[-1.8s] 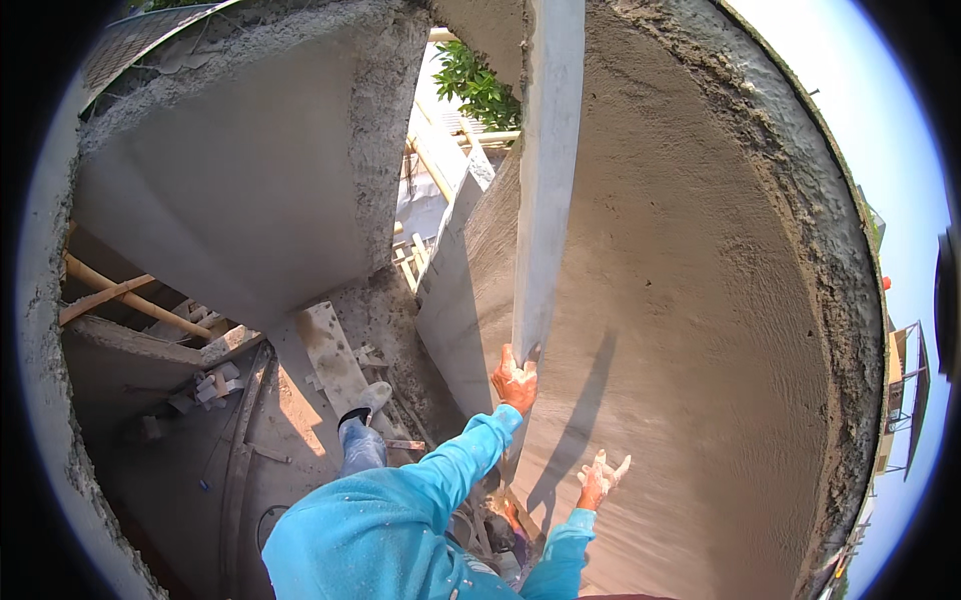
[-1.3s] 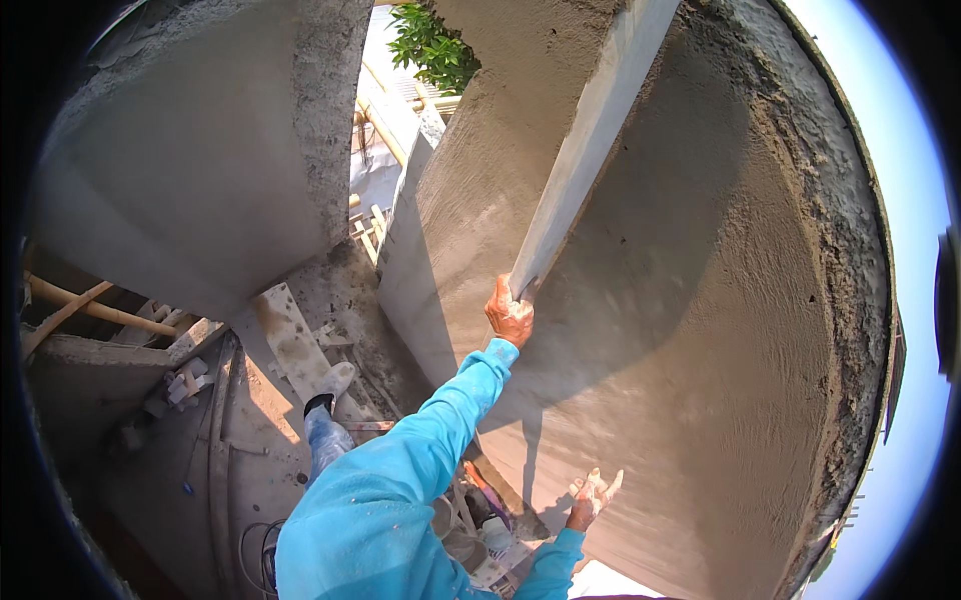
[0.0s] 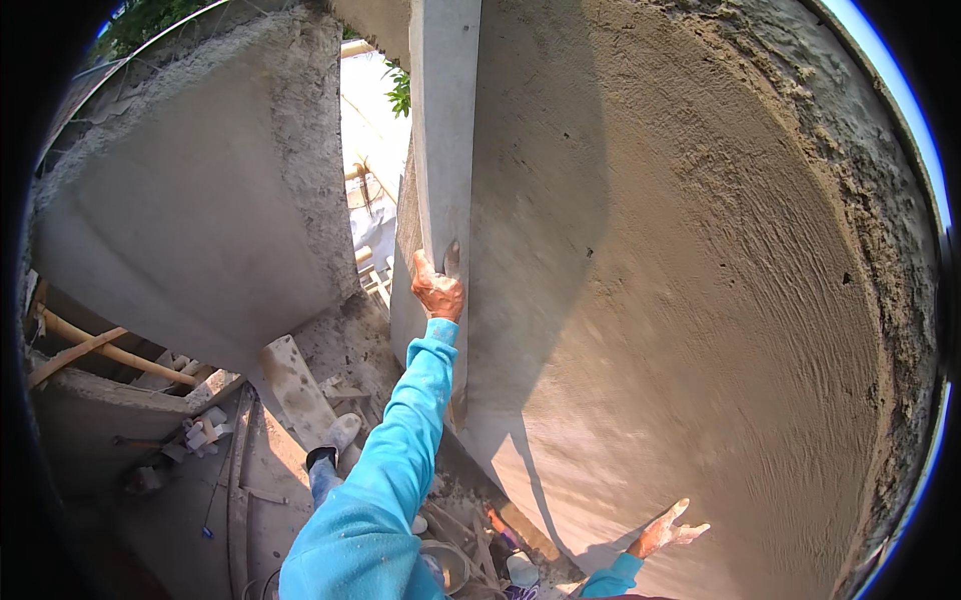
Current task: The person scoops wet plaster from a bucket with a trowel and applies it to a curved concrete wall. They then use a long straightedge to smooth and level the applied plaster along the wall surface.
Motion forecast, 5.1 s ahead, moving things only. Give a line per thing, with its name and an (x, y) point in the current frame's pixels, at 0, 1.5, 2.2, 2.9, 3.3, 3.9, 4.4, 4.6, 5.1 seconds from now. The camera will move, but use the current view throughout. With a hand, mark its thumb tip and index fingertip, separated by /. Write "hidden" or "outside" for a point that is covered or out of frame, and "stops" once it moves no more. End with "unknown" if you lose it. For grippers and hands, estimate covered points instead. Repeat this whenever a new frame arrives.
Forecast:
long aluminium straightedge: (446, 225) (407, 167) (420, 180) (428, 161) (473, 211) (491, 238) (462, 218) (514, 273) (637, 380)
left hand: (456, 246)/(431, 252) (405, 160)/(384, 173) (415, 184)/(392, 196) (411, 184)/(396, 177) (455, 237)/(432, 238) (475, 266)/(452, 268) (463, 232)/(438, 235) (511, 306)/(488, 304) (588, 429)/(579, 415)
right hand: (688, 502)/(711, 525) (670, 526)/(707, 539) (683, 510)/(709, 532) (689, 518)/(710, 533) (692, 506)/(712, 523) (691, 504)/(712, 524) (689, 502)/(709, 526) stops

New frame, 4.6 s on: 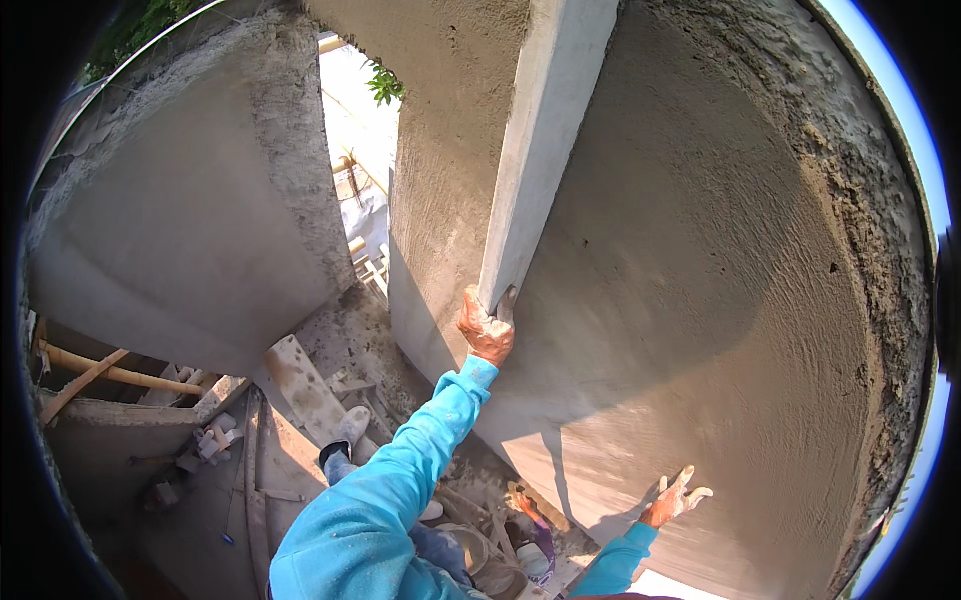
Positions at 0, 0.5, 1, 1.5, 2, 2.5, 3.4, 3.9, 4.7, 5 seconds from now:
long aluminium straightedge: (508, 255) (640, 359) (680, 509) (603, 497) (576, 475) (571, 472) (573, 493) stops
small blue plastic scoop: hidden hidden hidden hidden (453, 548) (453, 548) (443, 536) (469, 568) (449, 553) hidden
left hand: (508, 291)/(485, 290) (590, 404)/(580, 392) (584, 511)/(591, 495) (596, 548)/(624, 507) (574, 511)/(550, 496) (576, 492)/(564, 476) (522, 476)/(513, 454) (469, 486)/(468, 474) (405, 467)/(401, 451) (389, 453)/(382, 436)
right hand: (691, 468)/(713, 489) (686, 472)/(709, 484) (623, 522)/(668, 517) (572, 508)/(604, 523) (491, 518)/(520, 536) (417, 561)/(415, 561) (445, 544)/(441, 545) (479, 577)/(474, 579) (495, 561)/(497, 568) (511, 589)/(511, 586)

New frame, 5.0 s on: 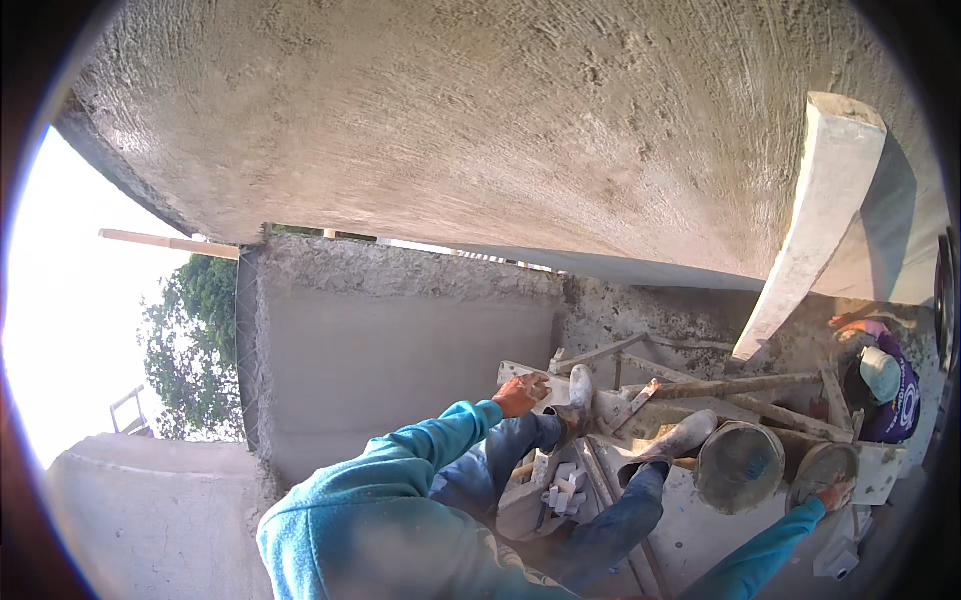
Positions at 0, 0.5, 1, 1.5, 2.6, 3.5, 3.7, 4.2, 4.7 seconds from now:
plaster bucket with wire handle: (823, 478) (817, 511) (668, 449) (415, 357) (359, 352) (334, 358) (328, 350) (325, 346) (319, 345)
wooden-handled trowel: (790, 513) (741, 519) (599, 515) (298, 392) (307, 373) (289, 358) (315, 358) (291, 344) (282, 356)
left hand: (549, 393)/(544, 381) (585, 428)/(576, 389) (668, 520)/(663, 443) (482, 389)/(462, 358) (384, 377)/(389, 378) (362, 382)/(363, 379) (357, 372)/(357, 370) (353, 369)/(354, 368) (347, 369)/(348, 369)
right hand: (851, 478)/(852, 472) (859, 509)/(854, 504) (739, 505)/(720, 508) (401, 349)/(415, 352) (380, 375)/(387, 354) (366, 348)/(357, 326) (392, 352)/(386, 336) (364, 330)/(360, 314) (345, 350)/(346, 334)

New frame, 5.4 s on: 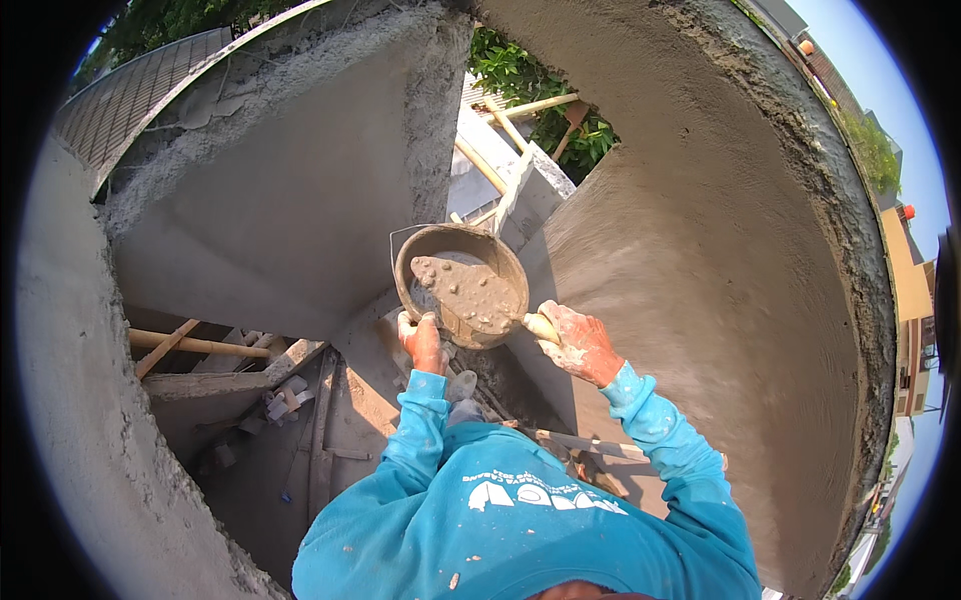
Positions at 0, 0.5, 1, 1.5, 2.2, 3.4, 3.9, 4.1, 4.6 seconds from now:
plaster bucket with wire handle: (461, 285) (406, 323) (456, 330) (494, 320) (425, 330) (450, 328) (417, 340) (395, 352) (400, 353)
wooden-handled trowel: (483, 303) (479, 294) (621, 323) (509, 338) (439, 274) (482, 335) (407, 300) (398, 166) (518, 289)
left hand: (431, 316)/(423, 313) (383, 356)/(371, 349) (425, 355)/(415, 351) (467, 343)/(453, 332) (403, 361)/(389, 356) (428, 355)/(414, 354) (396, 372)/(381, 369) (383, 386)/(357, 385) (384, 389)/(358, 384)
right hand: (542, 342)/(545, 320) (623, 330)/(600, 277) (651, 371)/(656, 345) (548, 373)/(548, 355) (560, 305)/(546, 259) (529, 361)/(528, 347) (516, 311)/(496, 273) (511, 177)/(501, 163) (570, 322)/(570, 301)

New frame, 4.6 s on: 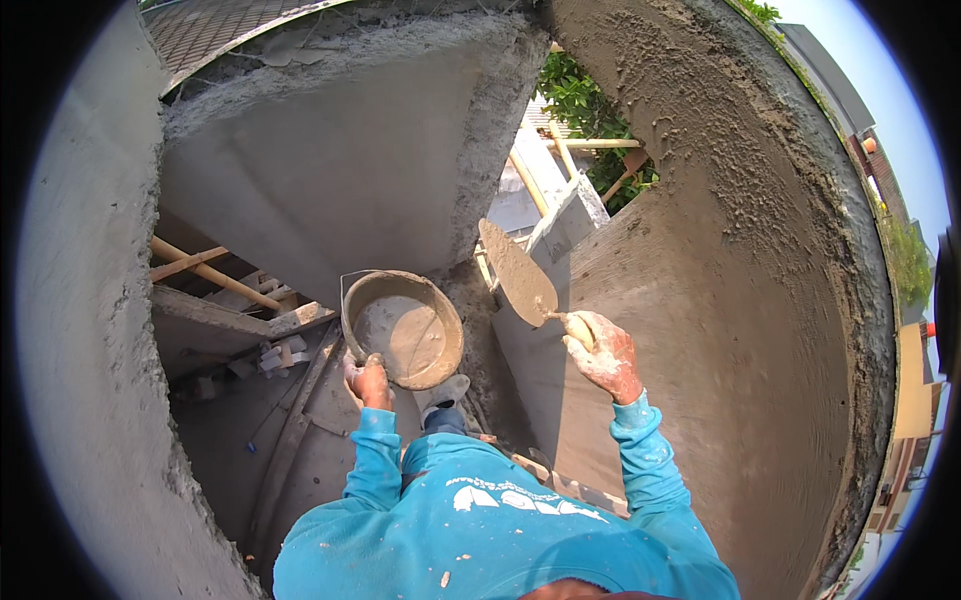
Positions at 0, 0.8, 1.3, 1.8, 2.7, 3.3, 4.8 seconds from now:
plaster bucket with wire handle: (402, 328) (415, 311) (370, 333) (413, 314) (381, 329) (415, 323) (408, 321)
wooden-handled trowel: (530, 291) (448, 246) outside (447, 303) outside (450, 313) (475, 316)
left hand: (377, 357)/(354, 345) (386, 341)/(371, 334) (354, 358)/(343, 358) (387, 344)/(364, 336) (362, 351)/(350, 352) (391, 353)/(368, 344) (379, 346)/(364, 333)
right hand: (571, 336)/(576, 316) (525, 274)/(521, 242) (702, 18)/(700, 29) (493, 326)/(484, 304) (617, 10)/(632, 26) (497, 338)/(496, 321) (519, 346)/(519, 327)

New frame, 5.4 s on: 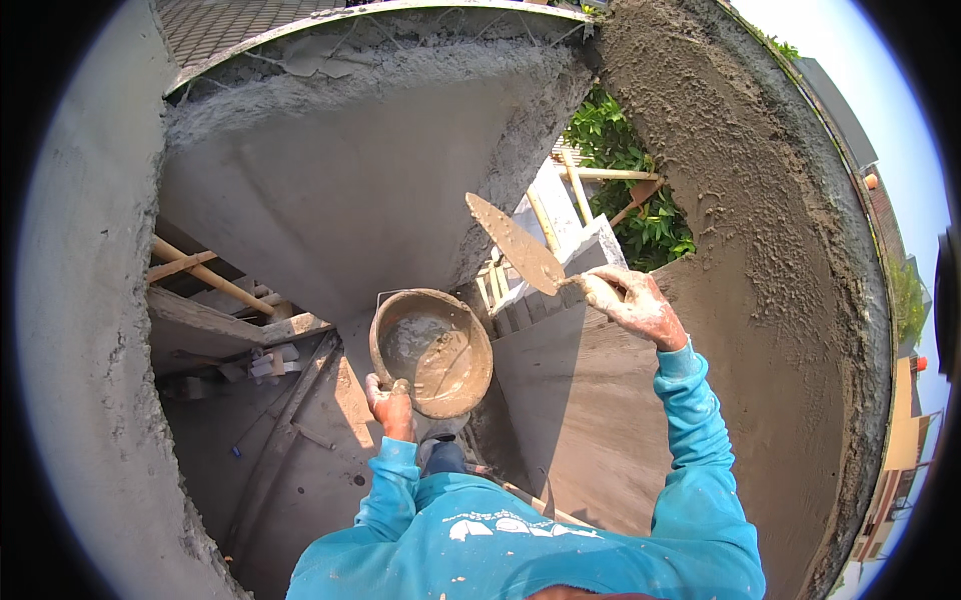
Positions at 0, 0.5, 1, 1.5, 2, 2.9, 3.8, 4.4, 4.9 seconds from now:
plaster bucket with wire handle: (431, 352) (407, 372) (466, 365) (462, 372) (456, 386) (467, 374) (481, 406) (447, 391) (538, 458)
wooden-handled trowel: (533, 262) (680, 112) (499, 373) (541, 366) (687, 376) (693, 241) (520, 437) (744, 302) (560, 479)
left hand: (404, 382)/(386, 370) (386, 400)/(360, 388) (436, 388)/(421, 376) (428, 392)/(416, 383) (426, 406)/(414, 398) (437, 400)/(422, 386) (446, 422)/(434, 414) (416, 413)/(400, 406) (496, 466)/(490, 460)
right hand: (587, 296)/(586, 278) (711, 157)/(709, 157) (517, 407)/(521, 388) (595, 398)/(589, 385) (707, 432)/(708, 415) (716, 292)/(707, 288) (559, 462)/(558, 446) (740, 352)/(738, 332) (566, 503)/(568, 490)

